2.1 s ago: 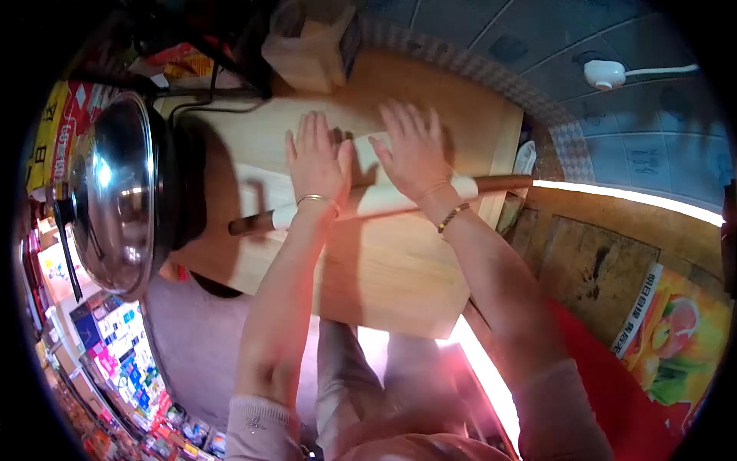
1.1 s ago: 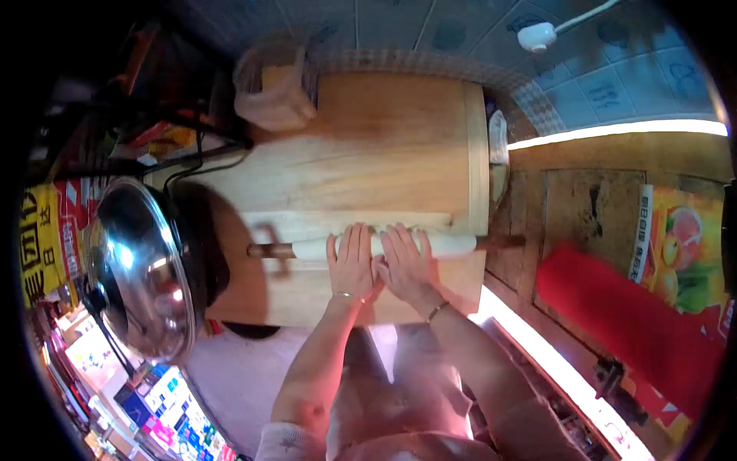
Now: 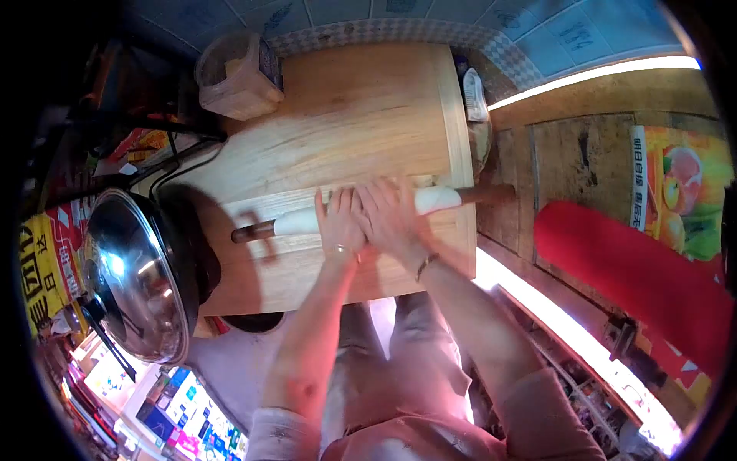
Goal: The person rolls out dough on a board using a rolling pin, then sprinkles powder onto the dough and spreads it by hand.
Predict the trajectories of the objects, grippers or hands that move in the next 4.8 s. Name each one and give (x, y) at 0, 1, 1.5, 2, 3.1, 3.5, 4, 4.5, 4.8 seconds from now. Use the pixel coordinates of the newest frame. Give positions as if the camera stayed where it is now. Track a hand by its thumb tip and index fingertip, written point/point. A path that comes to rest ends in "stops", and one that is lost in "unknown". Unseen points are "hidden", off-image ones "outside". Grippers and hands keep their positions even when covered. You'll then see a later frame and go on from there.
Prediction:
long wooden rolling pin: (371, 210) (380, 250) (374, 117) (337, 247) (376, 229) (379, 232) (330, 150) (370, 205) (362, 159)
round white dough sheet: (368, 210) (378, 250) (372, 112) (355, 176) (349, 173) (351, 174) (331, 144) (375, 203) (366, 159)
left hand: (360, 206)/(355, 188) (368, 251)/(356, 226) (337, 110)/(317, 96) (311, 209)/(301, 188) (397, 256)/(374, 233) (393, 244)/(368, 218) (337, 169)/(306, 150) (367, 195)/(348, 178) (351, 150)/(338, 130)
right hand: (376, 199)/(380, 182) (395, 247)/(407, 230) (470, 130)/(482, 121) (426, 288)/(437, 273) (386, 246)/(371, 209) (386, 253)/(379, 218) (356, 158)/(350, 122) (389, 199)/(398, 176) (376, 140)/(380, 118)

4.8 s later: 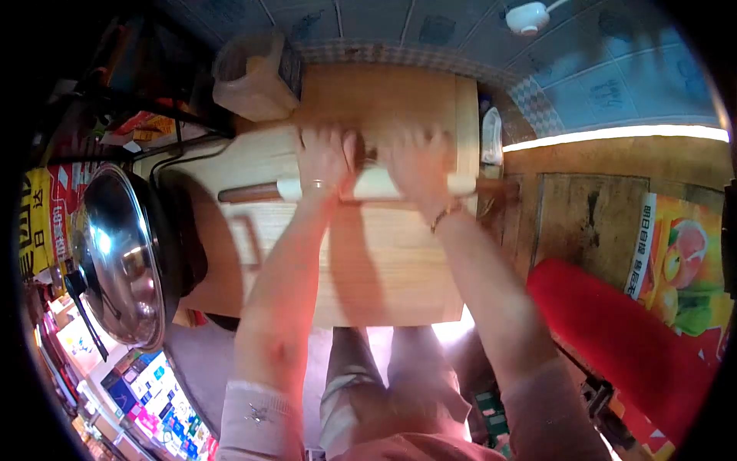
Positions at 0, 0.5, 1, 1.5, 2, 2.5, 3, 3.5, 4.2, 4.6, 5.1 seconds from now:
long wooden rolling pin: (368, 184) (370, 206) (373, 133) (350, 215) (342, 239) (335, 242) (328, 267) (374, 232) (378, 223) (370, 203) (347, 206)
round white dough sheet: (373, 184) (372, 206) (378, 134) (370, 202) (363, 216) (368, 212) (369, 199) (369, 199) (368, 184) (364, 177) (353, 203)
left hand: (359, 173)/(349, 150) (345, 201)/(338, 198) (344, 123)/(332, 105) (329, 201)/(316, 173) (296, 214)/(280, 208) (318, 230)/(309, 211) (323, 279)/(321, 252) (366, 245)/(367, 220) (386, 235)/(362, 202) (341, 168)/(308, 144) (350, 225)/(324, 194)
right hand: (386, 166)/(394, 145) (397, 200)/(413, 195) (466, 146)/(476, 134) (442, 274)/(460, 264) (440, 245)/(436, 243) (390, 197)/(395, 192) (406, 328)/(414, 310) (428, 236)/(422, 238) (376, 220)/(372, 183) (348, 182)/(347, 144) (379, 212)/(378, 191)

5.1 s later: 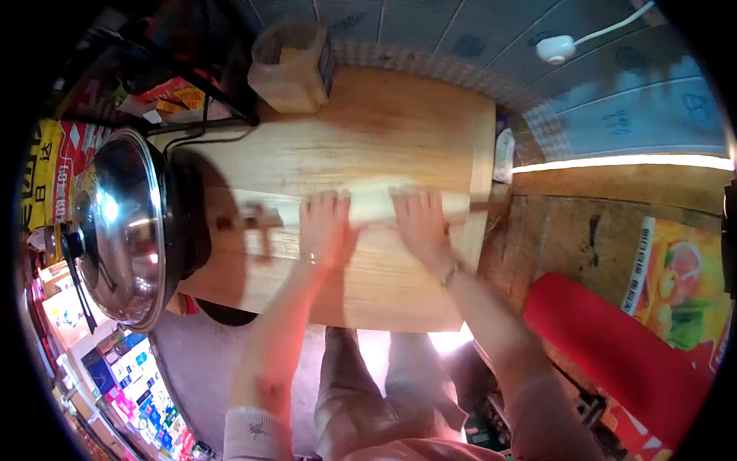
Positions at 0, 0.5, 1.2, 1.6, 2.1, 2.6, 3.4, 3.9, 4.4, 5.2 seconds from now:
long wooden rolling pin: (366, 207) (375, 233) (370, 251) (380, 230) (393, 188) (372, 294) (416, 151) (360, 234) (399, 232) (396, 221)
round white dough sheet: (371, 205) (380, 234) (373, 252) (384, 231) (394, 190) (376, 295) (415, 147) (395, 198) (390, 202) (389, 186)
left hand: (366, 226)/(345, 192) (380, 235)/(373, 214) (358, 240)/(352, 233) (380, 237)/(377, 211) (382, 183)/(377, 167) (373, 277)/(367, 261) (385, 132)/(369, 107) (354, 199)/(353, 174) (380, 243)/(389, 223) (383, 237)/(375, 210)
right hand: (396, 217)/(398, 196) (374, 236)/(381, 218) (391, 248)/(402, 244) (381, 244)/(393, 219) (409, 201)/(424, 180) (392, 285)/(407, 272) (500, 180)/(509, 175) (422, 319)/(440, 305) (449, 256)/(446, 251) (395, 261)/(398, 221)

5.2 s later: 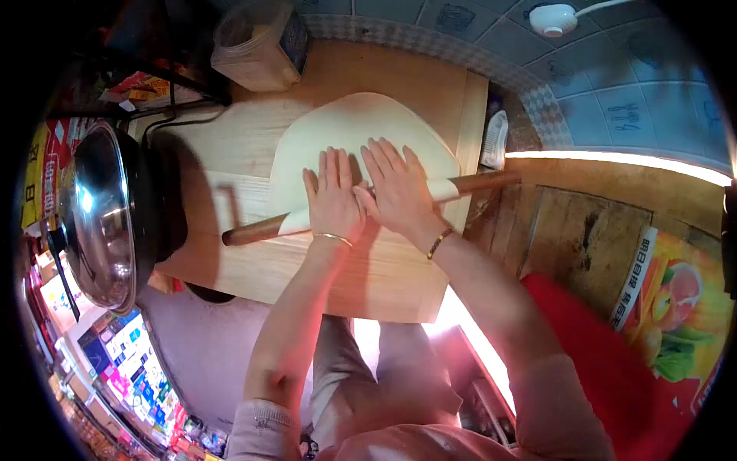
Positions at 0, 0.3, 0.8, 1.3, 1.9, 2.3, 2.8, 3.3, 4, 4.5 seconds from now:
long wooden rolling pin: (371, 204) (380, 230) (360, 149) (358, 225) (362, 130) (349, 288) (367, 199) (377, 168) (382, 160) (327, 233)
round white dough sheet: (365, 167) (368, 176) (361, 143) (356, 224) (363, 130) (348, 286) (364, 198) (377, 169) (382, 160) (362, 192)
left hand: (358, 220)/(349, 192) (377, 232)/(361, 198) (350, 165)/(336, 136) (359, 220)/(352, 200) (332, 114)/(323, 119) (331, 272)/(325, 260) (371, 175)/(370, 144) (344, 154)/(340, 140) (349, 89)/(346, 81) (298, 172)/(294, 159)
right hand: (365, 247)/(370, 205) (372, 237)/(376, 199) (371, 164)/(384, 137) (364, 216)/(378, 202) (388, 126)/(403, 127) (373, 283)/(389, 270) (368, 177)/(383, 151) (400, 183)/(414, 166) (462, 129)/(467, 128) (403, 314)/(422, 303)

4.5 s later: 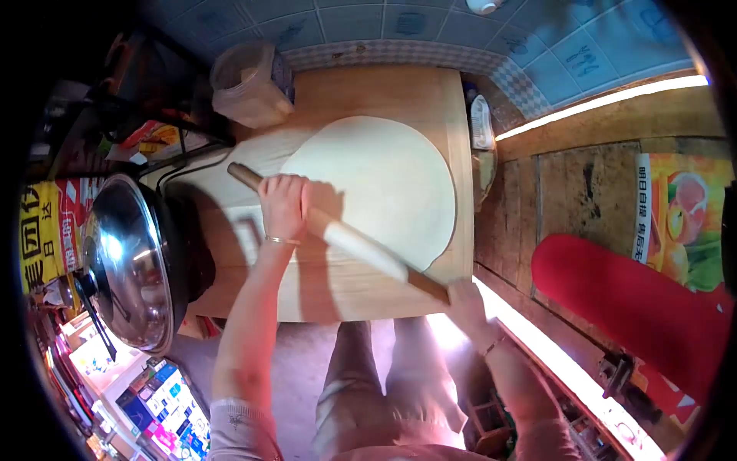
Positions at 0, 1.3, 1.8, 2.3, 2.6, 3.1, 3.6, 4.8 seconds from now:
long wooden rolling pin: (347, 240) (376, 228) (394, 265) (326, 170) (350, 256) (333, 209) (361, 137) (331, 250)
round white dough sheet: (371, 197) (357, 191) (359, 206) (329, 164) (352, 254) (335, 208) (366, 136) (338, 249)
left hand: (310, 189)/(303, 179) (386, 234)/(362, 207) (414, 285)/(396, 258) (341, 194)/(307, 169) (356, 268)/(333, 247) (332, 208)/(320, 189) (314, 143)/(313, 146) (184, 314)/(180, 297)
right hand: (434, 304)/(450, 290) (373, 220)/(364, 190) (408, 281)/(399, 248) (355, 178)/(348, 141) (384, 269)/(386, 234) (351, 206)/(350, 183) (406, 131)/(403, 107) (358, 261)/(365, 237)

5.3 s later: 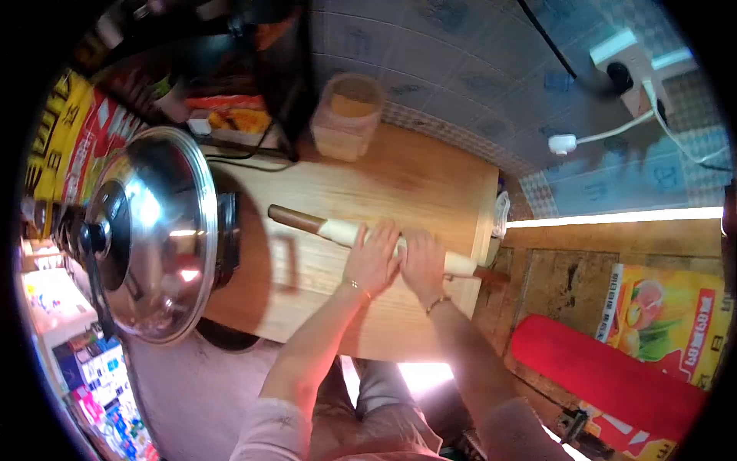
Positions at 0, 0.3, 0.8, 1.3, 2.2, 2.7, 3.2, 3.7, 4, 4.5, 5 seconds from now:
long wooden rolling pin: (391, 245) (410, 216) (385, 320) (418, 244) (350, 315) (386, 315) (389, 300) (389, 306) (386, 316) (395, 334) (365, 255)
round white dough sheet: (396, 247) (409, 217) (386, 320) (414, 247) (380, 281) (375, 286) (372, 271) (371, 274) (368, 275) (369, 280) (359, 245)
left hand: (401, 251)/(395, 225) (402, 220)/(397, 195) (377, 321)/(371, 297) (432, 212)/(429, 190) (341, 308)/(345, 282) (367, 324)/(369, 307) (380, 292)/(367, 261) (396, 346)/(388, 322) unknown
right hand: (398, 248)/(406, 229) (426, 235)/(441, 217) (404, 324)/(415, 316) (432, 220)/(441, 204) (411, 375)/(423, 365) (450, 332)/(452, 331) (391, 270)/(382, 274) (373, 295)/(376, 264) (384, 326)/(381, 297) (394, 362)/(387, 332) (367, 274)/(369, 240)

